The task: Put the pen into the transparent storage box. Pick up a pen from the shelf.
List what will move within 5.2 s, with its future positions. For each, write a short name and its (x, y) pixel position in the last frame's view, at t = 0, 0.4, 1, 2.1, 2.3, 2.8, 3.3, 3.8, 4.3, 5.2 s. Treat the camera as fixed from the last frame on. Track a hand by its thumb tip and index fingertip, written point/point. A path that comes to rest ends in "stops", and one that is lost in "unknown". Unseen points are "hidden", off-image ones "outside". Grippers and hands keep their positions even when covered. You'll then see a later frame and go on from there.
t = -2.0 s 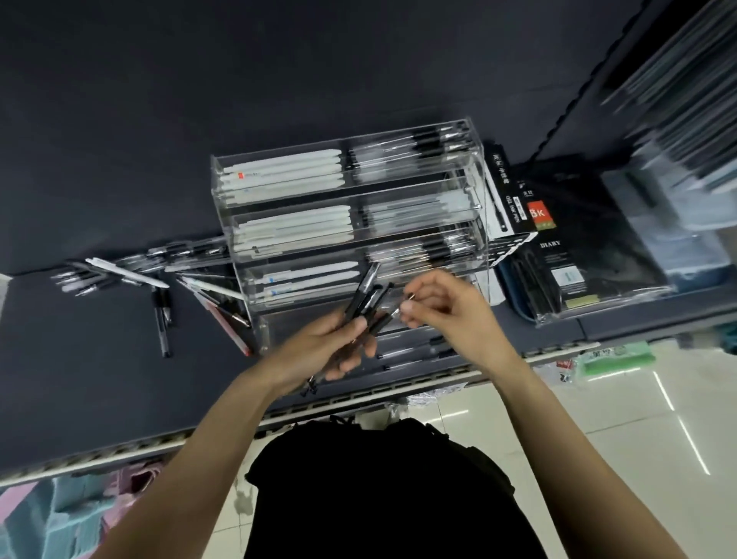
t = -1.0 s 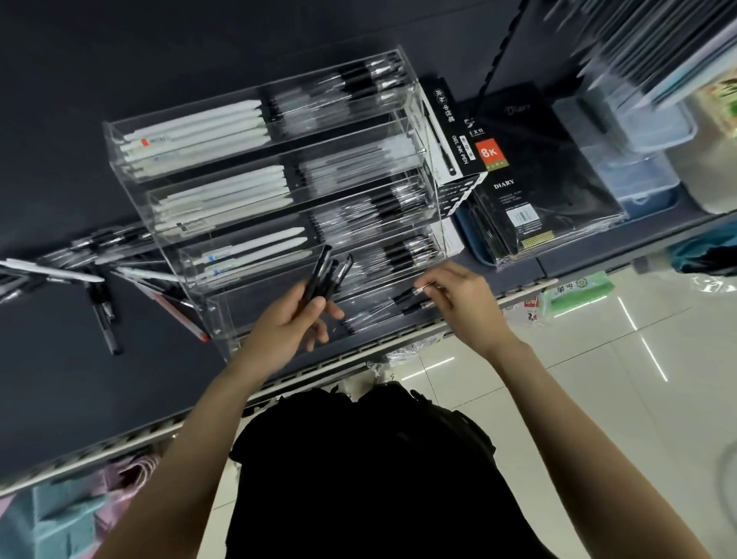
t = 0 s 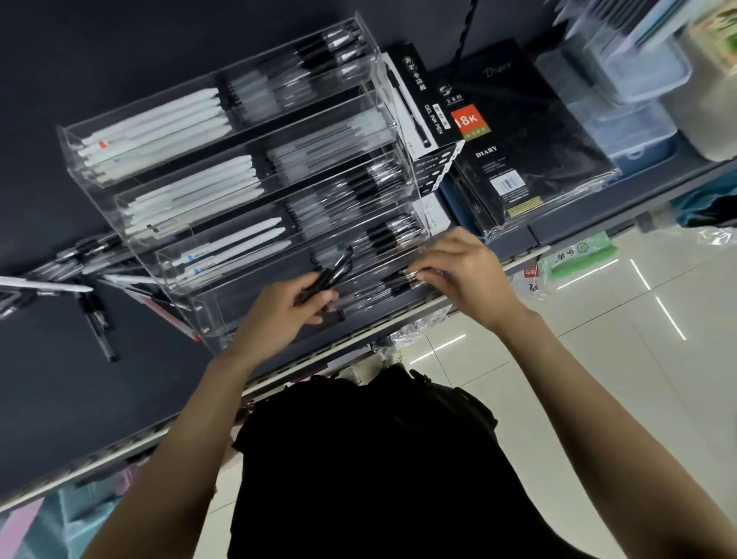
bunch of black pens: (322, 281) (319, 281) (345, 280) (327, 293) (363, 278) (368, 290) (368, 290) hidden hidden hidden
bunch of black pens: (98, 325) (98, 325) (98, 325) (98, 325) (98, 325) (98, 325) (98, 325) (98, 325) (100, 326) (71, 377)
white pen with blue label: (132, 279) (132, 279) (132, 279) (132, 279) (132, 279) (132, 279) (132, 279) (132, 279) (112, 291) (41, 371)
left hand: (331, 292)/(339, 279) (326, 291)/(334, 271) (350, 293)/(352, 284) (329, 297)/(330, 289) (348, 295)/(348, 278) (323, 313)/(314, 296) (353, 313)/(332, 286) (176, 362)/(188, 338) (87, 305)/(68, 304) (61, 379)/(72, 356)
right hand: (411, 275)/(413, 267) (444, 285)/(437, 290) (363, 277)/(374, 250) (423, 256)/(427, 272) (405, 264)/(401, 249) (419, 272)/(406, 276) (429, 283)/(413, 282) (214, 347)/(196, 339) (142, 301)/(155, 277) (71, 372)/(63, 360)

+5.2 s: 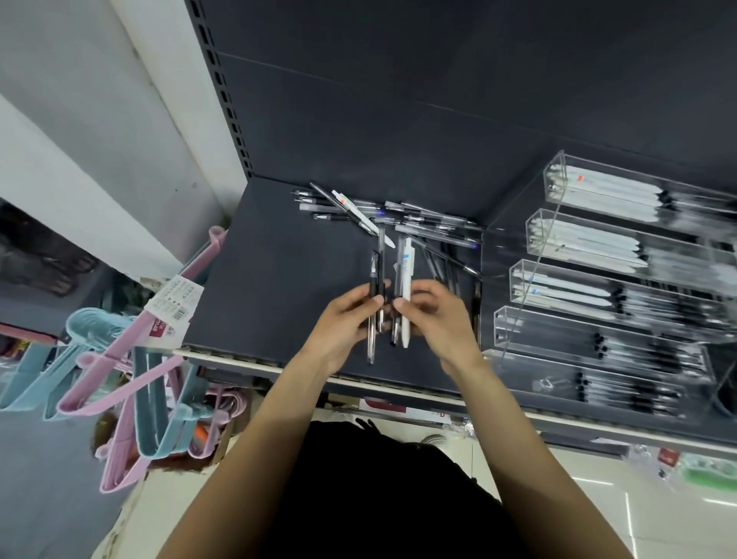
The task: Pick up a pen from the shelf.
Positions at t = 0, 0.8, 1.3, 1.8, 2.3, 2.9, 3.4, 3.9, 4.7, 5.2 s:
bunch of black pens: (375, 302) (389, 316) (392, 321) (407, 319) (405, 328) (390, 279) (418, 292) (448, 323) (560, 376) (545, 360)
white pen with blue label: (407, 290) (407, 312) (411, 321) (425, 324) (425, 332) (404, 276) (427, 282) (463, 330) (576, 368) (554, 346)
left hand: (381, 300)/(390, 288) (394, 313)/(408, 302) (410, 322)/(418, 310) (421, 326)/(435, 311) (423, 328)/(439, 325) (407, 287)/(416, 273) (429, 296)/(445, 284) (467, 334)/(481, 326) (591, 387)/(603, 374) (567, 356)/(577, 336)
right hand: (394, 301)/(402, 289) (392, 325)/(406, 310) (404, 338)/(418, 315) (422, 252)/(417, 240) (409, 294)/(400, 284) (426, 302)/(438, 292) (432, 334)/(440, 318) (490, 313)/(502, 301) (551, 340)/(546, 335) (607, 386)/(610, 371)

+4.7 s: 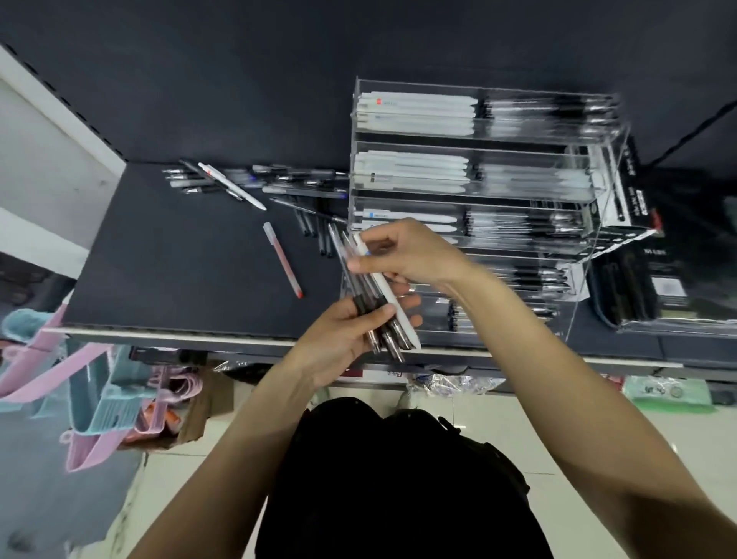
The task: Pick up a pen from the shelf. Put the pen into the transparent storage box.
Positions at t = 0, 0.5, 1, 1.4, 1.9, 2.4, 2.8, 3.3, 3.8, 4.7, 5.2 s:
bunch of black pens: (368, 300) (345, 287) (348, 280) (323, 287) (329, 284) (327, 280) (353, 277) (345, 295) (341, 308) (317, 317) (320, 330)
white pen with blue label: (387, 290) (361, 271) (420, 216) (400, 215) (396, 216) (386, 215) (409, 216) stops
clear pen with black grip: hidden hidden hidden hidden hidden hidden (362, 264) (494, 277) (420, 318) (404, 326) hidden
left hand: (392, 305)/(410, 292) (375, 279)/(386, 259) (377, 273)/(385, 250) (346, 278)/(349, 252) (352, 276)/(357, 253) (353, 271)/(354, 243) (391, 275)/(395, 246) (378, 285)/(381, 267) (344, 296)/(365, 277) (326, 310)/(329, 288) (333, 322)/(332, 304)
right hand: (346, 264)/(365, 263) (412, 302)/(416, 287) (473, 231)/(474, 224) (444, 225)/(442, 221) (413, 224)/(400, 218) (396, 220)/(387, 222) (395, 300)/(404, 289) (531, 286)/(529, 277) (451, 315)/(436, 313) (426, 310)/(417, 302) (417, 312)/(398, 308)

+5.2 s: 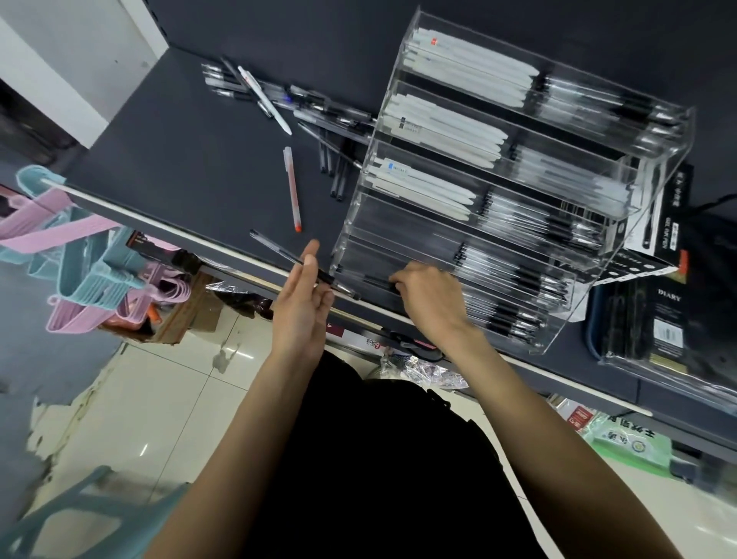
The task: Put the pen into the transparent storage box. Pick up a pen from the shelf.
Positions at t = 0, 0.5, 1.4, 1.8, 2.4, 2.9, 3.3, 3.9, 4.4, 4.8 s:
bunch of black pens: (304, 265) (379, 264) (380, 275) (380, 275) (380, 275) (380, 275) (380, 275) (380, 275) (380, 275) hidden
red pen: (293, 189) (293, 189) (293, 189) (288, 174) (249, 136) (234, 170) (222, 154) (177, 128) (193, 152) (255, 176)
clear pen with blue end: hidden hidden hidden hidden hidden (183, 127) (162, 116) (150, 113) (171, 132) (232, 156)
bunch of black pens: hidden hidden (242, 89) (242, 89) (229, 99) (166, 136) (152, 126) (143, 120) (164, 140) (221, 162)
white pen with orange label: (265, 100) (265, 100) (265, 100) (265, 100) (248, 103) (242, 115) stops
clear pen with black grip: hidden hidden hidden hidden hidden (212, 121) (212, 121) (205, 163) (212, 168) (218, 172)
left hand: (315, 257)/(321, 240) (345, 263)/(341, 255) (286, 252)/(303, 241) (185, 96)/(193, 70) (215, 100)/(220, 89) (173, 145)/(161, 137) (153, 133)/(147, 143) (146, 128)/(153, 131) (163, 137)/(185, 146) (219, 160)/(248, 177)
right hand: (404, 279)/(388, 270) (412, 282)/(413, 278) (393, 276)/(387, 275) (275, 188)/(294, 170) (252, 141)/(252, 120) (214, 161)/(225, 132) (200, 150)/(219, 129) (153, 121)/(171, 121) (172, 112)/(174, 114) (232, 138)/(241, 141)

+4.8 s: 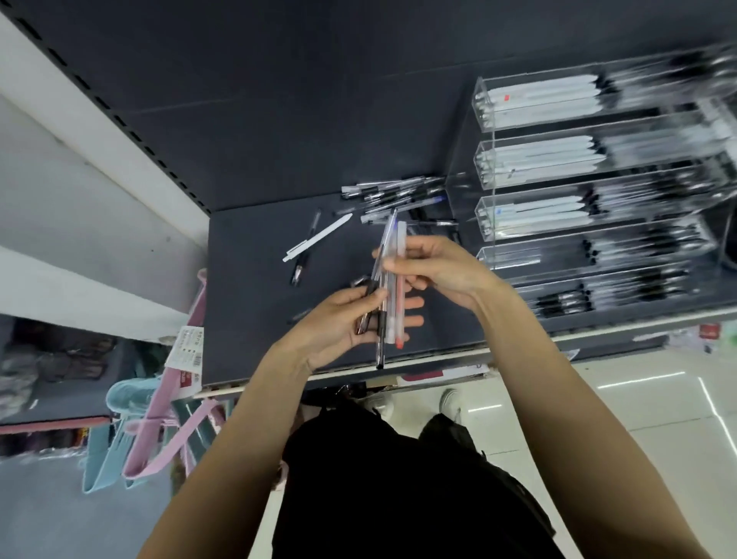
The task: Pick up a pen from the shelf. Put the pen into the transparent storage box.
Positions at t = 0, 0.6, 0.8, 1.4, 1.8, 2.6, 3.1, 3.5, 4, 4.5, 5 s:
red pen: (401, 285) (498, 265) (506, 282) (528, 271) (494, 238) (477, 277) (540, 274) (596, 262) (661, 126) (637, 131) (655, 125)
clear pen with blue end: (391, 280) (494, 262) (501, 276) (485, 297) (453, 273) (474, 283) (535, 279) (604, 270) (596, 221) (601, 202) (630, 177)
bunch of black pens: (377, 290) (486, 286) (499, 290) (486, 310) (462, 295) (477, 294) (555, 299) (638, 285) (636, 228) (633, 209) (664, 193)
left hand: (387, 290)/(411, 290) (505, 297)/(513, 280) (516, 305)/(528, 289) (501, 332)/(514, 313) (498, 301)/(488, 265) (510, 299)/(507, 274) (579, 280)/(572, 263) (650, 264)/(643, 249) (639, 204)/(631, 187) (635, 191)/(637, 176) (669, 174)/(669, 154)
right hand: (383, 265)/(377, 263) (490, 250)/(472, 234) (501, 269)/(488, 247) (555, 236)/(549, 223) (541, 280)/(550, 273) (518, 327)/(524, 300) (603, 306)/(601, 278) (667, 275)/(663, 268) outside (726, 121)/(736, 128) (702, 184)/(687, 174)

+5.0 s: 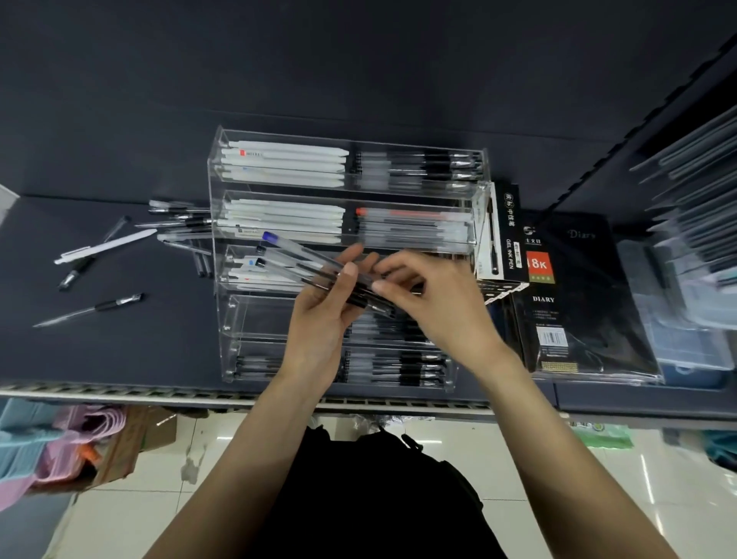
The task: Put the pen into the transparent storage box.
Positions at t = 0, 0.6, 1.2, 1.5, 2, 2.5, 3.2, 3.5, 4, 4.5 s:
clear pen with blue end: (322, 260) (405, 222) stops
bunch of black pens: (325, 286) (308, 287) (322, 288) (297, 322) (194, 379) (198, 388) (276, 363) stops
clear pen with black grip: hidden hidden (338, 291) (393, 281) (290, 364) (274, 372) hidden hidden hidden hidden
left hand: (350, 266)/(362, 247) (332, 272)/(348, 259) (348, 276)/(363, 259) (306, 297)/(329, 310) (195, 361)/(200, 354) (198, 372)/(209, 350) (209, 387)/(202, 368) (217, 386)/(220, 365) (173, 385)/(182, 369) (47, 317)/(51, 296)
right hand: (370, 284)/(373, 271) (455, 230)/(453, 221) (367, 311)/(372, 294) (428, 319)/(428, 311) (328, 362)/(321, 358) (307, 372)/(305, 365) (335, 378)/(326, 372) (347, 380)/(328, 376) (332, 376)/(328, 374) (129, 338)/(125, 314)

